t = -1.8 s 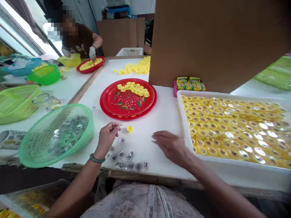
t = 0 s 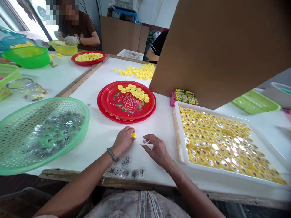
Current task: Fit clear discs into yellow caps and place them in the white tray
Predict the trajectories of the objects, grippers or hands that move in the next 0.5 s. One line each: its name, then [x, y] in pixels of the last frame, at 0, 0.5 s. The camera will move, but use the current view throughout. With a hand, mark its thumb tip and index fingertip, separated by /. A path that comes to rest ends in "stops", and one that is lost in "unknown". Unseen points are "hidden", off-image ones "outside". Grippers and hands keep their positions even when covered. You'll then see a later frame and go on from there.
yellow cap: [133, 135] [138, 142]
left hand: [135, 137]/[136, 133] [141, 145]/[142, 130]

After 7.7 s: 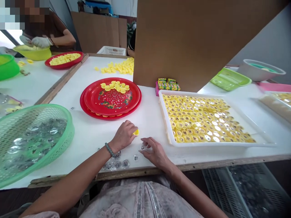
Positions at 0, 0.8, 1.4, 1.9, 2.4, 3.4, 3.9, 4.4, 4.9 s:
yellow cap: [136, 133] [138, 140] [137, 139] [137, 140] [137, 142] [174, 124] [210, 112] hidden hidden
clear disc: [144, 147] [143, 142] [141, 141] [138, 139] [138, 141] [175, 125] [211, 111] hidden hidden
left hand: [138, 135]/[139, 130] [142, 142]/[142, 145] [139, 141]/[138, 143] [134, 142]/[137, 140] [137, 141]/[140, 140] unknown
right hand: [142, 151]/[141, 140] [144, 144]/[142, 137] [141, 146]/[138, 139] [140, 142]/[138, 138] [141, 143]/[140, 143] [173, 127]/[173, 122] [209, 109]/[210, 111] [213, 110]/[211, 104] [136, 159]/[135, 160]

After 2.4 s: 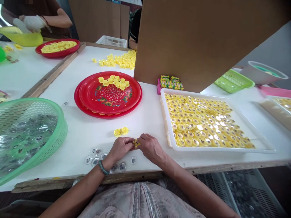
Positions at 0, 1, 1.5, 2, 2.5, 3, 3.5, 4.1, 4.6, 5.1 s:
yellow cap: [136, 144] [177, 128] [213, 115] hidden hidden hidden hidden hidden hidden hidden
clear disc: [137, 143] [178, 128] [214, 114] hidden hidden hidden hidden hidden hidden hidden
yellow cap: [117, 132] [117, 132] [117, 132] [117, 132] [117, 132] [117, 132] [117, 132] [116, 134] [125, 142] [126, 144]
clear disc: hidden hidden hidden hidden hidden [133, 146] [129, 144] [129, 141] [131, 144] [125, 144]
thin small stick: hidden hidden hidden hidden [114, 135] [131, 146] [127, 144] hidden hidden hidden
right hand: [139, 144]/[139, 145] [176, 130]/[176, 125] [212, 112]/[214, 113] [217, 114]/[216, 107] [134, 162]/[133, 164] [134, 145]/[134, 145] [132, 144]/[131, 139] [127, 146]/[125, 139] [129, 148]/[128, 141] [124, 147]/[124, 146]

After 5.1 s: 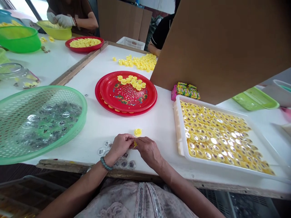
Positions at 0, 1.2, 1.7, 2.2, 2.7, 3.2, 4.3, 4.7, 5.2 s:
yellow cap: [135, 144] [236, 133] [236, 131] hidden hidden hidden hidden hidden hidden
clear disc: [136, 144] [239, 133] [239, 131] hidden hidden hidden hidden hidden hidden
clear disc: hidden hidden hidden hidden hidden [142, 151] [147, 145] [146, 147] [154, 147]
thin small stick: hidden hidden hidden hidden [127, 146] [137, 150] [143, 145] hidden hidden
right hand: [135, 146]/[135, 145] [232, 133]/[233, 128] [236, 129]/[239, 128] [240, 128]/[239, 122] [135, 167]/[134, 169] [146, 153]/[143, 153] [144, 149]/[145, 138] [144, 151]/[142, 144] [149, 153]/[151, 142]

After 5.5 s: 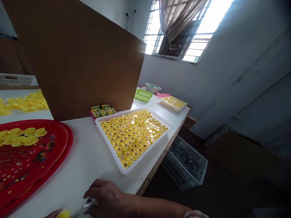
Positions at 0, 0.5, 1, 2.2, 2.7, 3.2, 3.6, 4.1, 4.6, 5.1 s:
yellow cap: outside outside outside outside [140, 128] [140, 126] hidden hidden hidden hidden
clear disc: [88, 203] [72, 208] outside outside [140, 127] [140, 125] hidden hidden hidden hidden
right hand: outside/[81, 200] [73, 214]/[65, 207] outside outside [137, 129]/[138, 127] [140, 124]/[140, 123] [91, 217]/outside outside outside outside/[39, 217]

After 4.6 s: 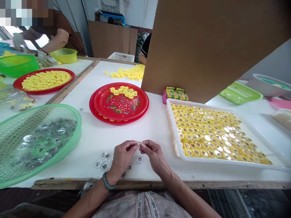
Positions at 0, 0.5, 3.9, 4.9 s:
clear disc: [140, 145] [139, 142] [143, 137] [148, 142]
yellow cap: hidden hidden [135, 92] [141, 141]
left hand: [139, 145]/[139, 144] [137, 140]/[137, 142] [137, 94]/[134, 91] [141, 142]/[143, 140]
right hand: [142, 144]/[141, 146] [138, 146]/[138, 136] [146, 136]/[145, 131] [148, 146]/[146, 138]

